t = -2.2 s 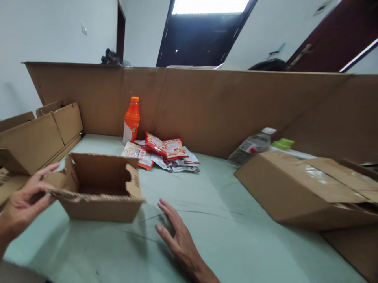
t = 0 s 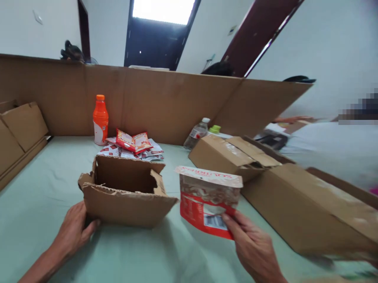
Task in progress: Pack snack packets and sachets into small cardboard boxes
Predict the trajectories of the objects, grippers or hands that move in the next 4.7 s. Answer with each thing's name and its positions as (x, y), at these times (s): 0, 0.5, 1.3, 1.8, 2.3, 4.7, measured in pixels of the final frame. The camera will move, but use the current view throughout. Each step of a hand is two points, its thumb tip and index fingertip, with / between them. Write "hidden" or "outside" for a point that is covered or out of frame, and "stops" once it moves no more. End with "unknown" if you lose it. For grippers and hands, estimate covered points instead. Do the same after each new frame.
small torn cardboard box: (127, 193) (128, 195) (128, 195) (132, 200) (141, 203) (143, 198)
red and white nut pouch: (208, 201) outside (158, 279) (221, 139) (121, 187) (145, 213)
left hand: (93, 220)/(94, 211) (156, 282)/(159, 254) (145, 281)/outside (106, 201)/(115, 194) (98, 206)/(102, 210) (118, 202)/(115, 213)
right hand: (219, 214)/(214, 211) (214, 272)/(197, 276) (163, 281)/outside (197, 163)/(170, 160) (135, 188)/(138, 193) (142, 141)/(144, 141)

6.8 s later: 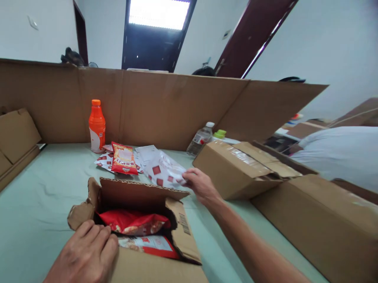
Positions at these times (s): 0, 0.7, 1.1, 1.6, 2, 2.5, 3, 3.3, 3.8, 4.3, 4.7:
small torn cardboard box: hidden (141, 227) (145, 232) (145, 228) (143, 228) (138, 224) (139, 221) (140, 227) (138, 220) (211, 253) (292, 225)
white sachet with red squares: (165, 171) (143, 192) (121, 212) (115, 209) (132, 211) (132, 211) (132, 211) hidden hidden hidden hidden

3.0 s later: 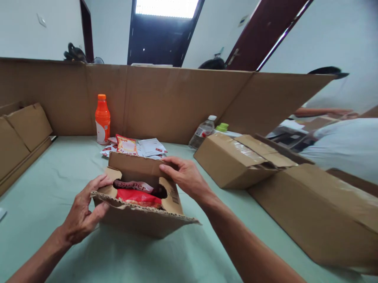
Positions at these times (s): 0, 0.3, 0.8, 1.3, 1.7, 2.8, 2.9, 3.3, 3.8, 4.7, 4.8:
small torn cardboard box: (139, 198) (139, 202) (138, 198) (203, 226) (283, 207) (268, 201) stops
small brown cardboard box: (12, 145) (12, 145) (12, 145) (12, 145) (12, 145) (12, 145) (12, 145) (12, 145) outside (123, 203) (122, 203)
white sachet with red squares: (152, 147) (152, 147) (152, 147) (152, 147) (152, 147) (149, 146) (142, 144) (137, 147) stops
left hand: (107, 198)/(108, 177) (106, 189)/(111, 176) (105, 188)/(115, 184) (151, 211)/(157, 188) (152, 229)/(165, 214) (119, 218)/(127, 205) (119, 219)/(128, 205) (126, 223)/(126, 206) outside (70, 239)/(84, 235) (69, 240)/(83, 236)
right hand: (161, 165)/(156, 166) (172, 208)/(156, 190) (162, 226)/(148, 195) (245, 268)/(232, 231) (317, 231)/(325, 214) (155, 152)/(158, 149) (149, 153)/(152, 150) (149, 171)/(155, 166) (148, 173)/(153, 167) (156, 180)/(143, 171) (155, 181)/(145, 168)

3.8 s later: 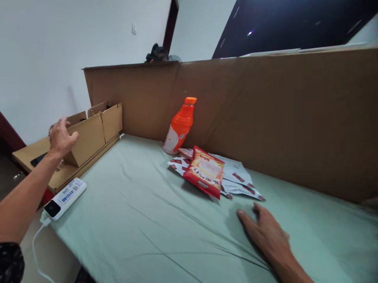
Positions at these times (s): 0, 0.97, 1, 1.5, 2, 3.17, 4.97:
small brown cardboard box: (84, 139) (204, 238) (205, 238) (202, 244) (197, 248) (225, 272) hidden
red snack packet: (205, 171) (205, 171) (205, 171) (205, 171) (205, 171) (280, 182) (231, 276)
white sachet with red squares: (236, 172) (236, 172) (236, 172) (236, 172) (236, 172) (236, 172) (235, 162)
left hand: (77, 131)/(72, 119) (157, 258)/(176, 267) (156, 258)/(173, 265) (149, 251)/(176, 269) (142, 245)/(166, 267) (142, 235)/(161, 247) unknown
right hand: (240, 209)/(249, 202) (342, 265)/(275, 220) (352, 271)/(289, 220) (284, 272)/outside (240, 275)/outside (295, 175)/(299, 185) (227, 175)/(230, 169)

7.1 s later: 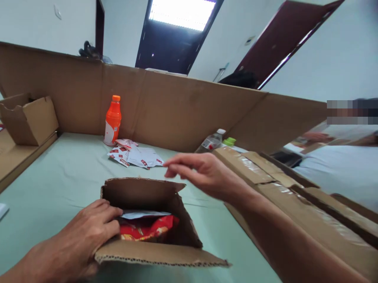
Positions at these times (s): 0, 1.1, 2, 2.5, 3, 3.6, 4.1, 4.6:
small brown cardboard box: (151, 224) (155, 228) (151, 221) (147, 222) (150, 223) (147, 221) (142, 219) (186, 204)
white sachet with red squares: (151, 157) (198, 193) (134, 206) (143, 209) (143, 209) hidden hidden hidden
left hand: (105, 248)/(121, 242) (104, 249)/(124, 240) (108, 245)/(118, 246) (84, 236)/(86, 206) (107, 234)/(113, 212) (110, 216)/(124, 207) (104, 215)/(119, 209) (151, 189)/(149, 166)
right hand: (163, 166)/(157, 172) (209, 196)/(193, 190) (151, 206)/(152, 211) (185, 209)/(174, 206) (179, 218)/(168, 215) (181, 235)/(162, 205) (173, 255)/(154, 215) (206, 219)/(196, 197)

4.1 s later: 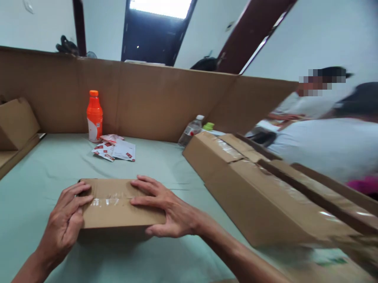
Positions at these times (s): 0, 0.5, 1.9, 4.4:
small brown cardboard box: (118, 208) (163, 190) (180, 154) (180, 154)
small open cardboard box: (17, 124) (17, 124) (17, 124) (124, 190)
left hand: (80, 208)/(94, 201) (128, 180)/(124, 158) (47, 145)/(42, 136) (85, 241)/(77, 191)
right hand: (146, 236)/(130, 203) (179, 201)/(172, 183) (139, 189)/(138, 182) (114, 137)/(111, 137)

